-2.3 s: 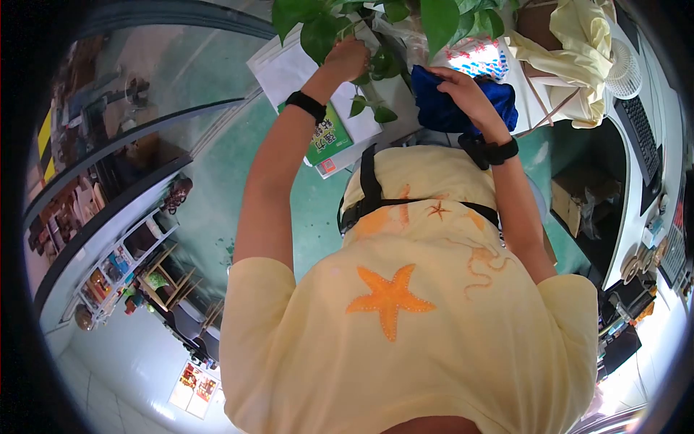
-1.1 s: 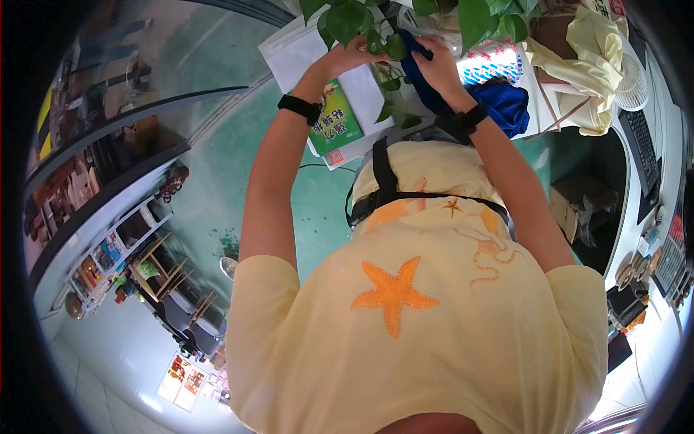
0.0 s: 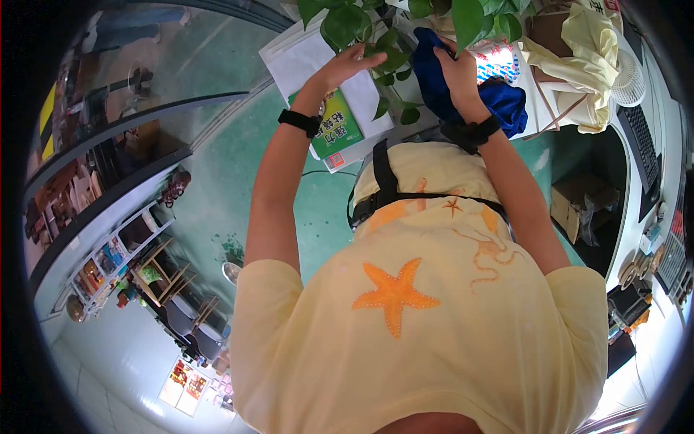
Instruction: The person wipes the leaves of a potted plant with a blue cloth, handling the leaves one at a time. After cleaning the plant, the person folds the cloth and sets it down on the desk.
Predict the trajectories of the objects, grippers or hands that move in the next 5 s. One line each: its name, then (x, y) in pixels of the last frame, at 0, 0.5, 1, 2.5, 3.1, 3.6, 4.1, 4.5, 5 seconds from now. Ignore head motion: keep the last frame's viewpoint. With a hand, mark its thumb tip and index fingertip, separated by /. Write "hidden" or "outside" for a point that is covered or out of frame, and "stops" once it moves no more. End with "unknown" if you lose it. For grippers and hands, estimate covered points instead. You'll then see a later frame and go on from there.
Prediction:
blue cloth: (436, 82) (398, 61) (432, 81) (385, 19) (396, 50) (433, 85) (415, 76) (427, 95) (411, 66)
left hand: (383, 56)/(374, 49) (388, 64)/(385, 59) (394, 66)/(388, 62) (371, 32)/(367, 16) (329, 23)/(362, 11) (402, 54)/(388, 18) (361, 36)/(358, 29) (395, 55)/(394, 47) (369, 45)/(377, 39)
right hand: (434, 49)/(436, 39) (402, 74)/(386, 58) (425, 57)/(421, 39) (385, 38)/(373, 20) (418, 69)/(393, 56) (418, 46)/(422, 36) (394, 46)/(393, 32) (404, 55)/(392, 44) (422, 77)/(394, 60)

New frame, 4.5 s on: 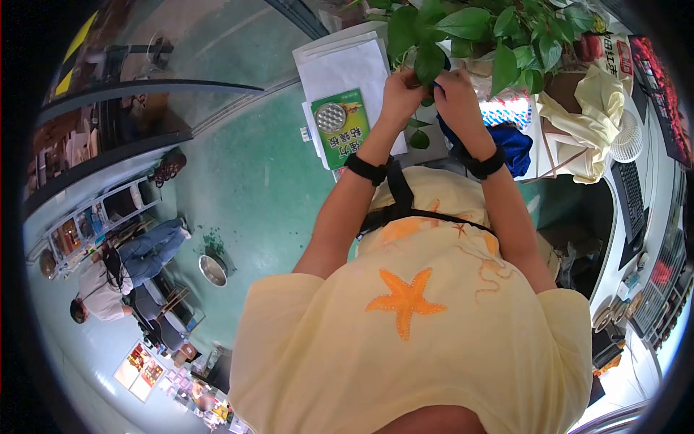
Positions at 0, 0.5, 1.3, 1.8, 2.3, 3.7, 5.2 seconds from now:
blue cloth: (451, 128) (444, 100) (449, 107) (471, 120) (447, 64) (451, 100) (434, 55)
left hand: (430, 86)/(430, 79) (409, 71)/(416, 67) (413, 75)/(418, 65) (389, 52)/(383, 38) (426, 66)/(426, 49) (430, 36)/(417, 34) (403, 60)/(408, 58)
right hand: (439, 89)/(431, 76) (451, 111)/(431, 91) (451, 95)/(437, 74) (475, 90)/(469, 73) (440, 84)/(433, 62) (454, 69)/(449, 54) (437, 82)/(422, 54)

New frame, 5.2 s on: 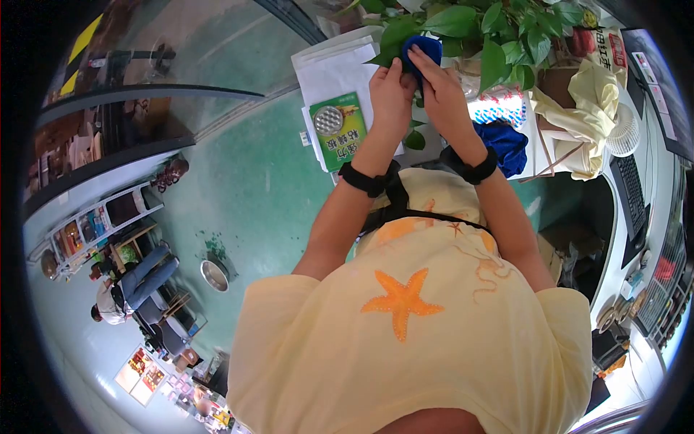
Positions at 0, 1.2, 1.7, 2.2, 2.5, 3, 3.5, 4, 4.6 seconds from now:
blue cloth: (423, 54) (413, 48) (444, 87) (432, 89) (432, 94) (435, 88) (420, 67) (420, 69) (450, 129)
left hand: (395, 60)/(399, 58) (375, 54)/(421, 51) (423, 70)/(420, 64) (421, 95)/(427, 82) (394, 39)/(379, 17) (406, 50)/(402, 43) (410, 57)/(410, 47) (381, 37)/(400, 32) (459, 86)/(450, 51)
right hand: (428, 81)/(412, 54) (425, 81)/(405, 53) (451, 70)/(439, 41) (439, 70)/(430, 35) (437, 72)/(431, 48) (439, 66)/(437, 44) (427, 68)/(417, 38) (422, 99)/(405, 67) (444, 87)/(446, 73)

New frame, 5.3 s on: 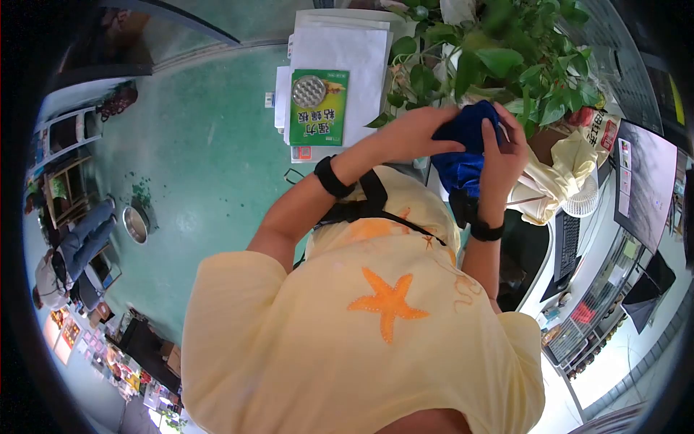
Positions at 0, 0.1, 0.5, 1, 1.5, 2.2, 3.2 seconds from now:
blue cloth: (465, 141) (470, 151) (468, 157) (459, 149) (448, 144) (431, 129) (428, 120)
left hand: (463, 147)/(459, 125) (464, 156)/(456, 140) (465, 139)/(458, 136) (418, 106)/(417, 103) (411, 81)/(408, 80) (424, 57)/(428, 46) (402, 43)/(396, 40)
right hand: (486, 121)/(497, 106) (490, 130)/(500, 116) (469, 154)/(491, 130) (450, 147)/(478, 126) (443, 145)/(458, 126) (423, 88)/(436, 63) (419, 89)/(425, 83)

